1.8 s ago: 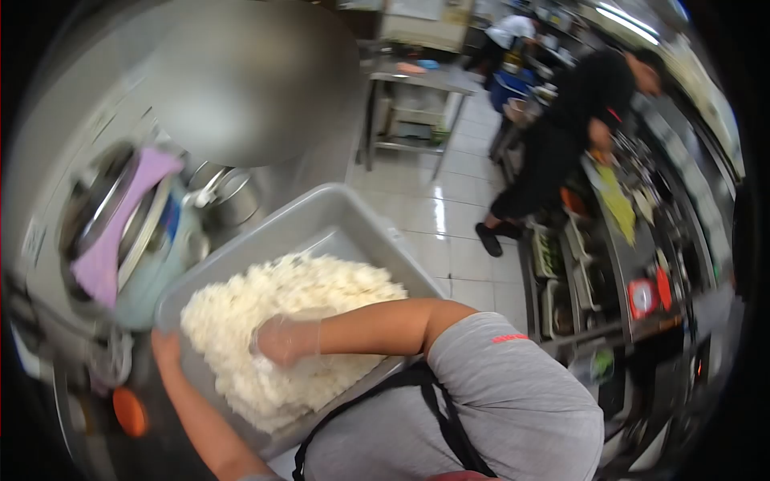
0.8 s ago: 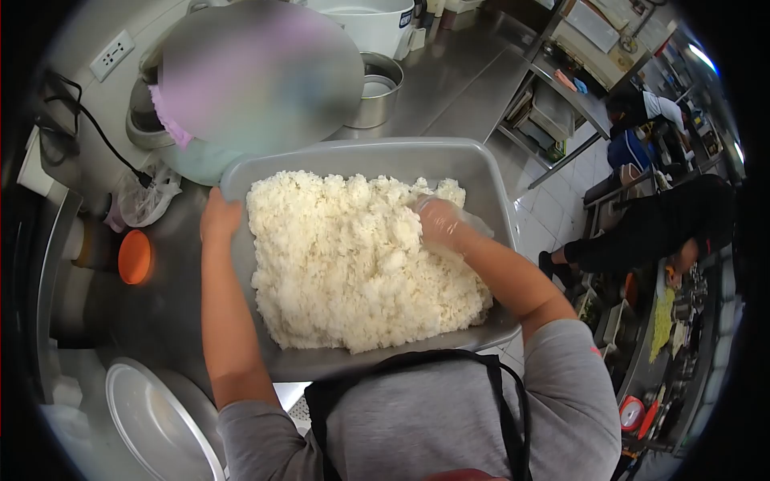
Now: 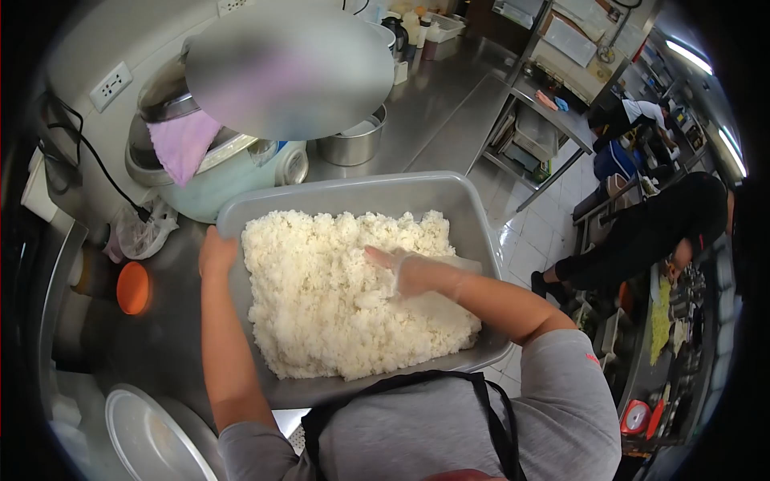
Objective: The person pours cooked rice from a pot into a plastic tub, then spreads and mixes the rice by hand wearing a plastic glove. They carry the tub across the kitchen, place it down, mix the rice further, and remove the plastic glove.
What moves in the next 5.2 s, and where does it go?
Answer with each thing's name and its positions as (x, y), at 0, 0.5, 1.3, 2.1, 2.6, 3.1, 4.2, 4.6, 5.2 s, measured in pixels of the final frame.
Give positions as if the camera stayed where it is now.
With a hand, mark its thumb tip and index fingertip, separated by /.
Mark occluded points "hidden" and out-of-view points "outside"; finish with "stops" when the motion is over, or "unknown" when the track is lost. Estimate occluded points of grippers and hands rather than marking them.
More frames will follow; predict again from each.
gray plastic tub of cooked rice: (363, 286) (362, 286) (356, 281) (362, 282) (335, 282) (311, 273) (333, 281) (348, 271) (346, 260)
left hand: (230, 239)/(217, 231) (228, 241)/(213, 231) (225, 240)/(214, 229) (226, 244)/(215, 234) (220, 255)/(217, 253) (227, 260)/(215, 254) (208, 259)/(199, 252) (214, 250)/(198, 239) (209, 248)/(190, 234)
right hand: (395, 300)/(370, 251) (393, 248)/(395, 227) (376, 274)/(372, 259) (404, 285)/(404, 260) (397, 243)/(395, 206) (303, 255)/(310, 254) (346, 281)/(330, 257) (381, 272)/(379, 244) (413, 265)/(405, 231)

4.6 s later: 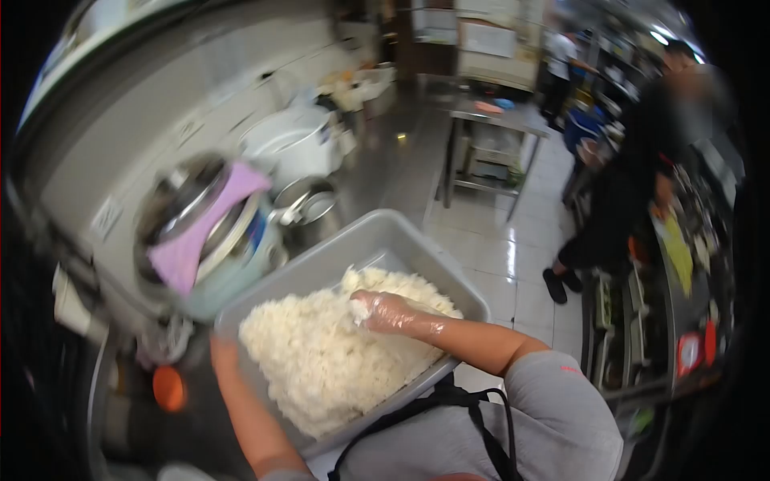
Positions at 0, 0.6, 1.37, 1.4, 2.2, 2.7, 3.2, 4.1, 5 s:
gray plastic tub of cooked rice: (349, 332) (346, 323) (343, 346) (342, 345) (348, 342) (341, 338) (343, 340) (342, 344) (344, 353)
right hand: (360, 323)/(353, 302) (398, 310)/(382, 283) (367, 261)/(373, 269) (367, 260)/(371, 268) (401, 373)/(364, 363) (378, 332)/(374, 315) (342, 287)/(359, 284) (367, 365)/(351, 349) (401, 352)/(383, 323)

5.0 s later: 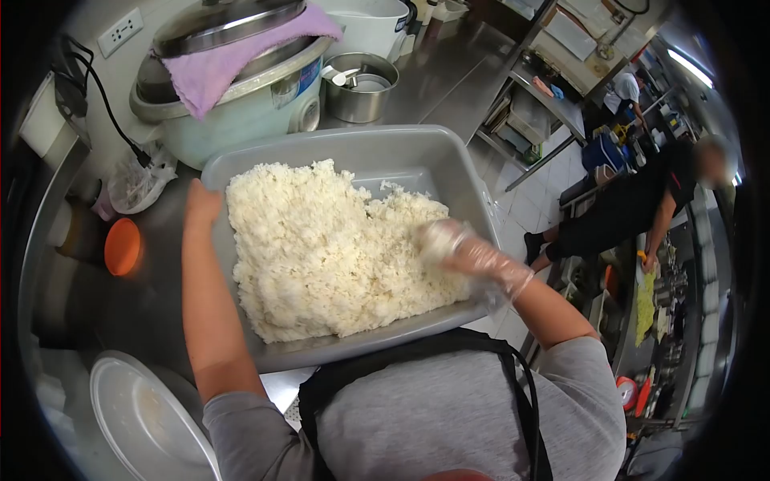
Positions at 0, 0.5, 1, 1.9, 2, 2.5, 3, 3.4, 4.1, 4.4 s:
gray plastic tub of cooked rice: (349, 245) (346, 242) (346, 241) (330, 233) (329, 233) (322, 232) (336, 233) (336, 245) (335, 237) (332, 236)
left hand: (214, 190)/(200, 184) (208, 201)/(192, 193) (206, 199)/(189, 190) (205, 199)/(194, 193) (205, 200)/(194, 192) (203, 198)/(195, 193) (205, 200)/(196, 193) (197, 203)/(186, 194) stops
right hand: (431, 262)/(421, 225) (396, 210)/(397, 194) (435, 266)/(447, 224) (353, 194)/(345, 175) (340, 193)/(337, 182) (299, 324)/(290, 311) (403, 250)/(389, 230) (366, 256)/(366, 214) (380, 252)/(375, 229) (401, 207)/(400, 190)

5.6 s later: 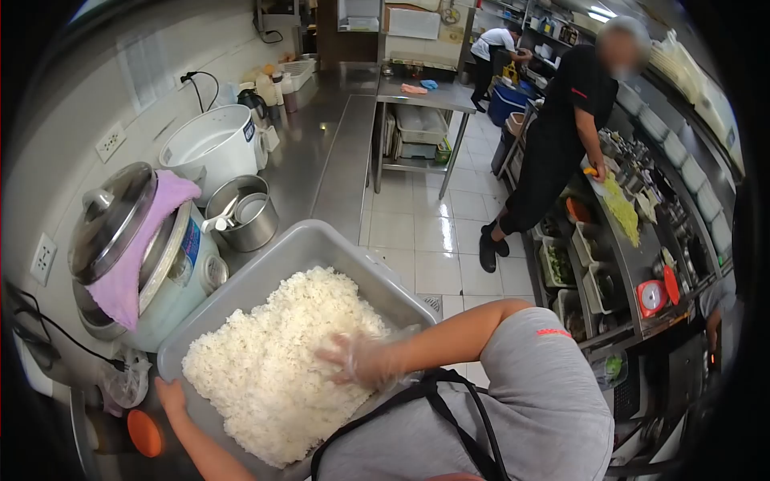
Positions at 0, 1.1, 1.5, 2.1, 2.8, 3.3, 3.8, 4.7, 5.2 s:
gray plastic tub of cooked rice: (295, 354) (287, 350) (287, 347) (286, 346) hidden hidden (293, 334) (281, 371) (270, 379)
right hand: (362, 385)/(327, 379) (347, 365)/(326, 336) (375, 333)/(367, 326) (382, 348)/(376, 338) unknown

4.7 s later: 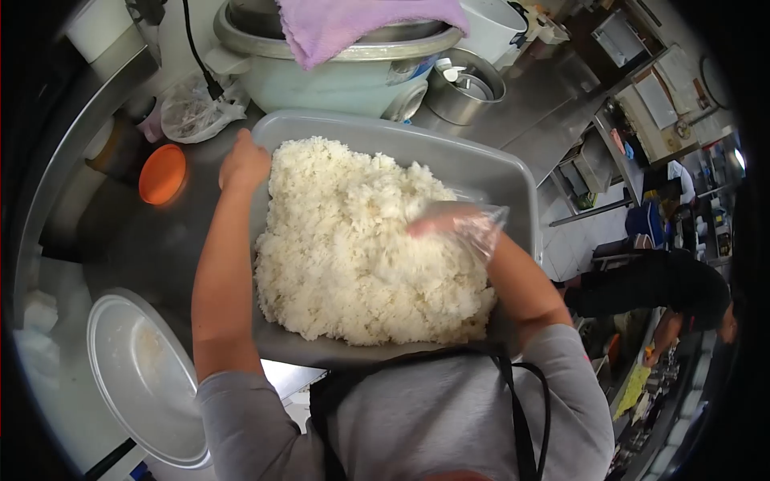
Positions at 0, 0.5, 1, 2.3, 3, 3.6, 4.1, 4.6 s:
gray plastic tub of cooked rice: (387, 240) (376, 240) (380, 237) (361, 235) (369, 237) stops
left hand: (258, 147)/(246, 139) (251, 152)/(241, 144) (239, 149)/(229, 139) (230, 156)/(219, 151) stops
right hand: (408, 231)/(412, 229) (294, 183)/(298, 164) (278, 238)/(281, 217) (306, 166)/(320, 156) (437, 274)/(410, 244) (390, 202)/(380, 169) (406, 213)/(405, 184) (412, 208)/(420, 181)

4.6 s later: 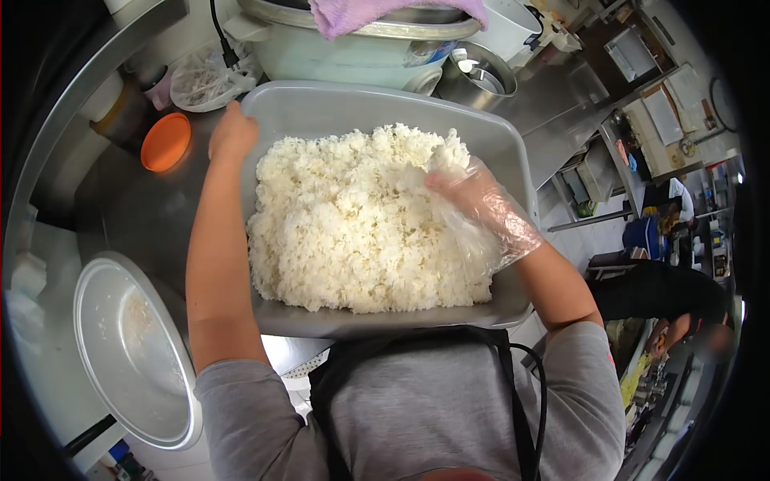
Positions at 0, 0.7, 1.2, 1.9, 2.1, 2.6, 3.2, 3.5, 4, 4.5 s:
gray plastic tub of cooked rice: (383, 214) (368, 202) (362, 201) (373, 205) (375, 206) (374, 207) (366, 202) (366, 196) (382, 213) (374, 203)
left hand: (248, 118)/(236, 111) (241, 126)/(232, 114) (241, 126)/(232, 113) (243, 119)/(231, 109) (242, 120)/(229, 111) (236, 127)/(227, 114) (238, 124)/(226, 118) (240, 122)/(226, 116) (237, 124)/(225, 113) (232, 143)/(217, 130)
right hand: (428, 178)/(436, 156) (376, 213)/(341, 166) (351, 191)/(359, 158) (336, 292)/(328, 280) (385, 263)/(371, 254) (370, 201)/(371, 180) (319, 174)/(299, 151) (284, 159)/(283, 125) (398, 222)/(381, 189) (506, 199)/(520, 161)

